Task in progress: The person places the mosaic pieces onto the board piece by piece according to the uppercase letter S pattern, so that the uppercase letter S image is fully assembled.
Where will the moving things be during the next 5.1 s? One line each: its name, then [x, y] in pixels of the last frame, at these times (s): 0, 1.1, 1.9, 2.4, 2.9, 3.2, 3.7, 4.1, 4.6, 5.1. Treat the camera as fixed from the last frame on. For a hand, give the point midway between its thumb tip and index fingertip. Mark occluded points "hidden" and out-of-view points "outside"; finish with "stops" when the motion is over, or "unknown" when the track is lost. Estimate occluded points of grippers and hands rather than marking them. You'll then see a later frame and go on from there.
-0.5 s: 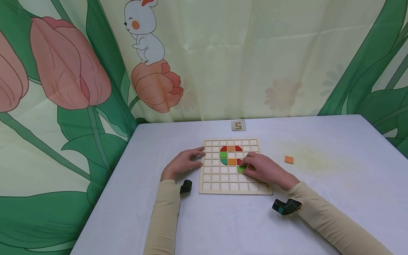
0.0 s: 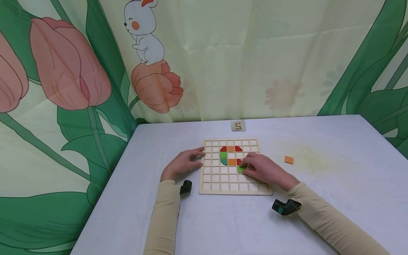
red quarter-circle tile: hidden [283, 185] [283, 171] [279, 172] [273, 170] [262, 171] [259, 168] [253, 172] [246, 175] [242, 176]
right hand: [244, 172] [286, 176] [280, 174] [281, 173] [274, 173] [263, 174] [260, 171] [254, 174] [247, 178] [244, 178]

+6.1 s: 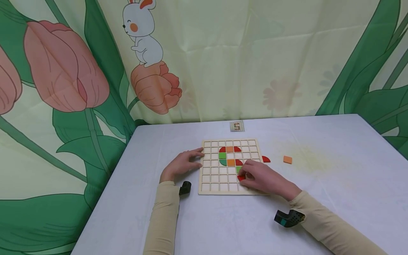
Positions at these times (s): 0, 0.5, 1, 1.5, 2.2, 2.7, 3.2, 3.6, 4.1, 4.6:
orange square tile: [288, 159] [288, 159] [288, 159] [288, 159] [288, 159] [287, 159] [286, 157] [285, 157] [282, 154] [273, 155]
right hand: [242, 182] [243, 181] [242, 180] [257, 165] [290, 160] [285, 161] [284, 159] [285, 160] [282, 156] [272, 156]

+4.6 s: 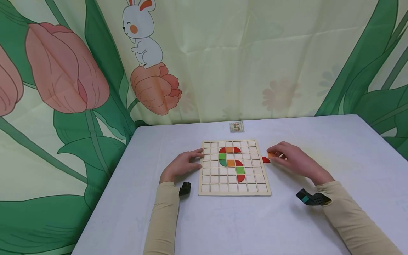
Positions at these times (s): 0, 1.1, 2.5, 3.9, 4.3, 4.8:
orange square tile: [272, 155] [236, 177] [233, 179] stops
red quarter-circle tile: [266, 160] [266, 160] [266, 160] [266, 160] [265, 159] [277, 151]
right hand: [272, 157] [235, 180] [234, 181] [272, 158] [267, 162] [276, 156]

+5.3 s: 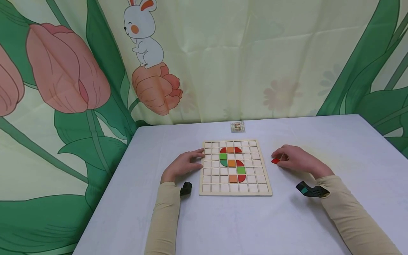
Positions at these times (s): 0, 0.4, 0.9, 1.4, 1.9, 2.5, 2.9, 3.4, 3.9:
red quarter-circle tile: [275, 161] [274, 160] [274, 160] [268, 157] [229, 175] [225, 178] [225, 179] [225, 179] hidden
right hand: [277, 162] [277, 162] [276, 162] [270, 161] [232, 177] [225, 181] stops

